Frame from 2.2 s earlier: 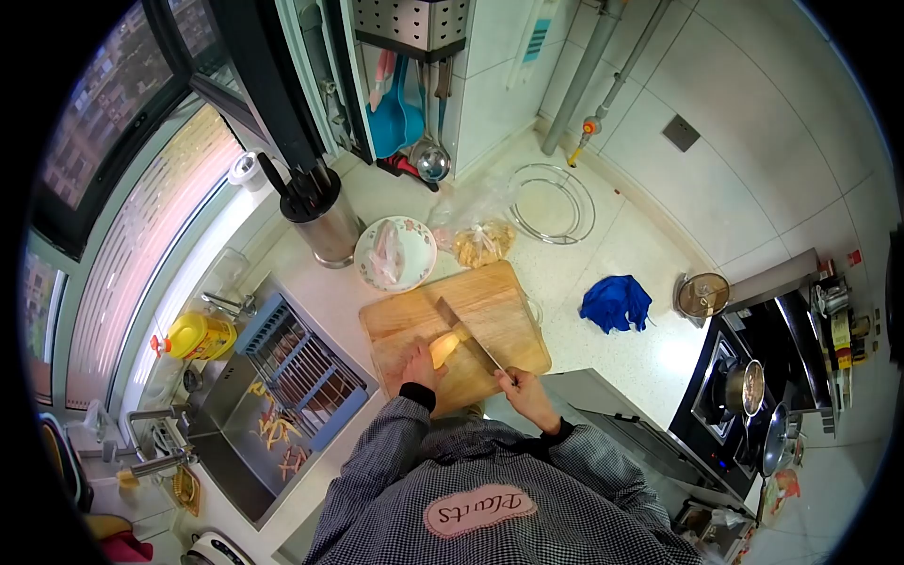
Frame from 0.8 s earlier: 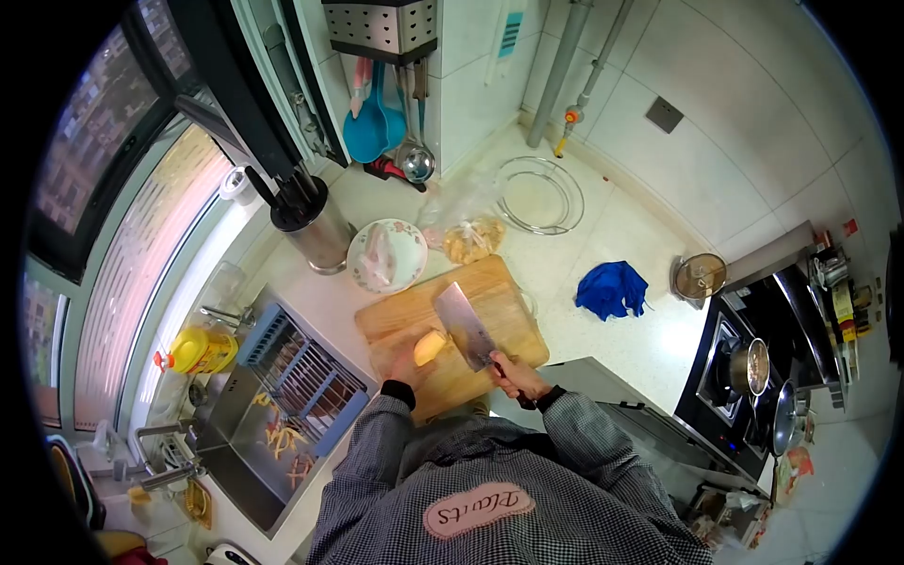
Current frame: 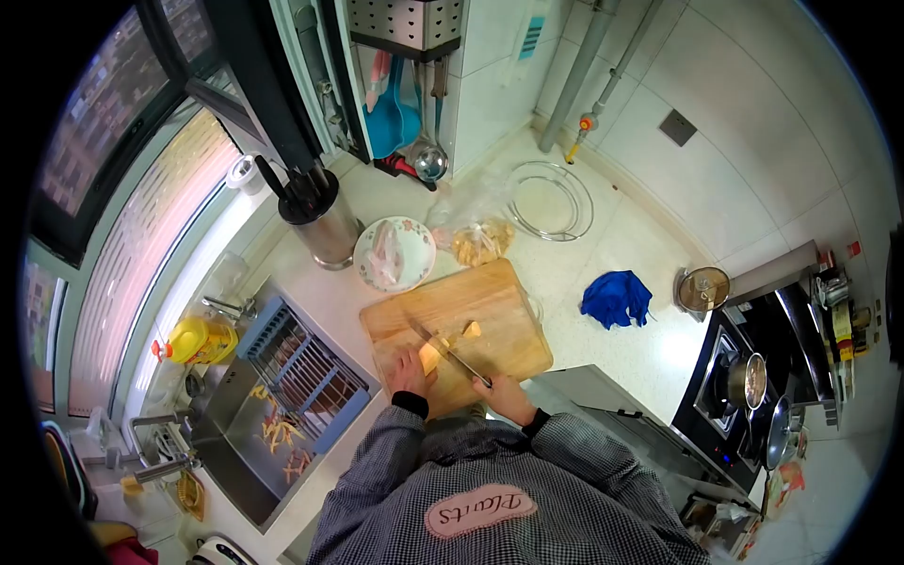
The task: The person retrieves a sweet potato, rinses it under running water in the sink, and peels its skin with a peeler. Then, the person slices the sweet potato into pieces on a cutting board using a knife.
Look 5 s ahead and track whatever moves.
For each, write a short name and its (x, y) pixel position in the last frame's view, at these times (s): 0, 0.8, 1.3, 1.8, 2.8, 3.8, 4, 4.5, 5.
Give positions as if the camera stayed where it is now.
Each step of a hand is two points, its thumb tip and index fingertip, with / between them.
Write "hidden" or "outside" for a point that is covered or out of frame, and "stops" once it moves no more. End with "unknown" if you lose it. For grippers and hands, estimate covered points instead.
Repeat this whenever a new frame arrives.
steel cleaver with wooden handle: (444, 349) (455, 345) (457, 347) (469, 344) (441, 355) (452, 341) (447, 346) (452, 347) (454, 347)
right hand: (474, 379)/(488, 387) (483, 369)/(496, 391) (485, 372)/(493, 393) (492, 372)/(497, 392) (470, 383)/(482, 388) (476, 372)/(484, 386) stops

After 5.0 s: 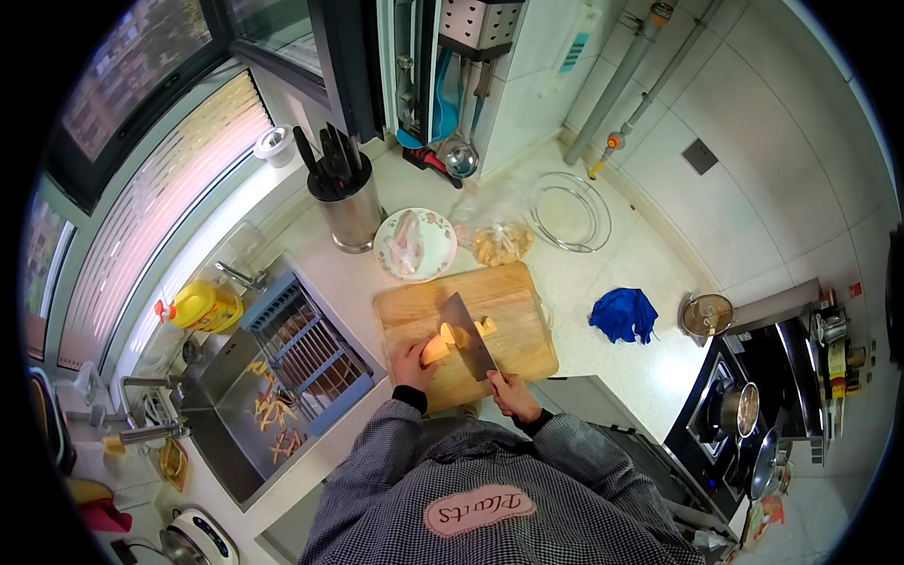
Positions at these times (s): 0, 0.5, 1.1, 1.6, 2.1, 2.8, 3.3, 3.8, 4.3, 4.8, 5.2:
steel cleaver with wooden handle: (470, 340) (447, 358) (450, 343) (486, 322) (514, 321) (515, 322) (515, 322) (520, 317) (458, 348) (448, 340) (440, 328)
thick sweet potato chunk: hidden hidden hidden hidden hidden (474, 357) (442, 352) (437, 349) stops
left hand: (437, 364)/(426, 344) (419, 377)/(403, 358) (436, 358)/(427, 338) (435, 364)/(420, 339) (452, 367)/(435, 341) (445, 365)/(448, 349) (447, 367)/(437, 346) (438, 362)/(426, 342) stops
right hand: (491, 372)/(497, 391) (467, 384)/(476, 388) (476, 371)/(483, 388) (506, 357)/(509, 377) (521, 360)/(533, 352) (480, 349)/(466, 355) (485, 348)/(489, 344) (533, 363)/(541, 356) (483, 382)/(485, 387) (472, 369)/(480, 370) (463, 355)/(470, 354)

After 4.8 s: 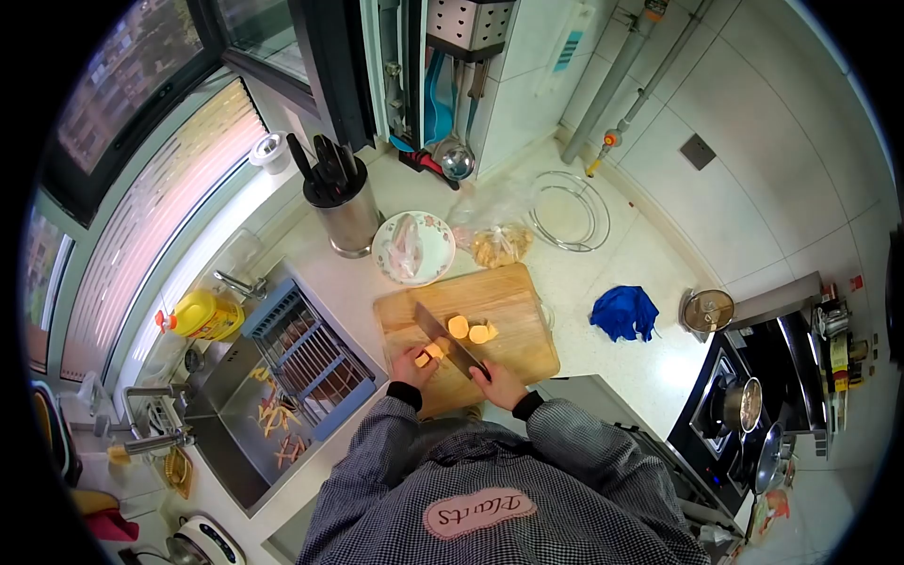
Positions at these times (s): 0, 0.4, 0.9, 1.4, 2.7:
steel cleaver with wooden handle: (448, 343) (440, 331) (520, 308) stops
peeled sweet potato: (422, 359) (423, 364) (449, 357) (452, 354) hidden
thick sweet potato chunk: (434, 350) (435, 354) (458, 348) (461, 346) hidden
left hand: (436, 360)/(425, 346) (436, 365)/(427, 349) (459, 360)/(446, 343) (459, 357)/(450, 340) (457, 370)/(455, 358)
right hand: (473, 372)/(481, 373) (464, 358)/(471, 357) (530, 350)/(540, 340) (478, 348)/(477, 320) (448, 331)/(457, 309)

